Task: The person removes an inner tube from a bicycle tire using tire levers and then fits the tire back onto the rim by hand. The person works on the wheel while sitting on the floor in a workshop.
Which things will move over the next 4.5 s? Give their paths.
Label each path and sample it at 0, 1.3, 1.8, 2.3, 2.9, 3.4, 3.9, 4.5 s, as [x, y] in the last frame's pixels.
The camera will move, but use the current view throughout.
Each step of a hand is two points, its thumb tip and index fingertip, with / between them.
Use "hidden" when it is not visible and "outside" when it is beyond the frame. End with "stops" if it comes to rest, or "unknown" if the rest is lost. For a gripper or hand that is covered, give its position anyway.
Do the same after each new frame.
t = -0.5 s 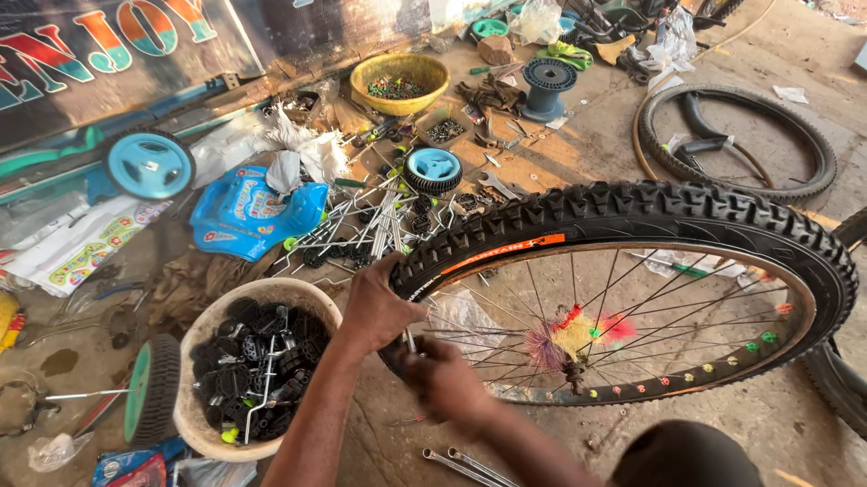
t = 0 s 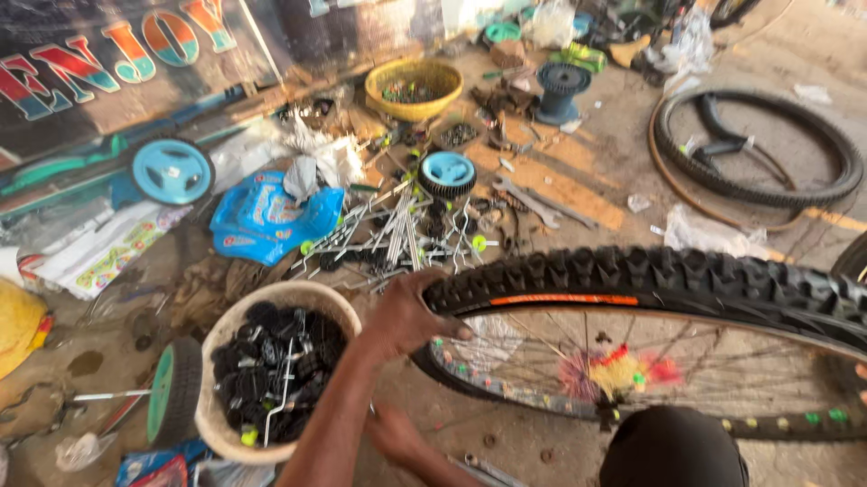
bicycle wheel with knobby black tire: [643, 345] [670, 343] [678, 357] [681, 341] [690, 344] [709, 350] [682, 325] [706, 338]
slim metal wrench: [373, 410] [428, 355] [451, 363] [473, 372] [457, 375] [471, 378] [484, 381] [541, 380]
left hand: [469, 339]/[449, 279] [466, 324]/[452, 277] [478, 343]/[471, 293] [492, 342]/[477, 316] [496, 336]/[490, 309] [529, 326]/[509, 305] [523, 322]/[483, 315] [537, 329]/[500, 316]
right hand: [339, 400]/[343, 392] [415, 363]/[409, 367] [367, 337]/[360, 348] [484, 389]/[477, 389] [451, 383]/[444, 382] [408, 322]/[401, 327] [480, 394]/[478, 377] [487, 393]/[477, 375]

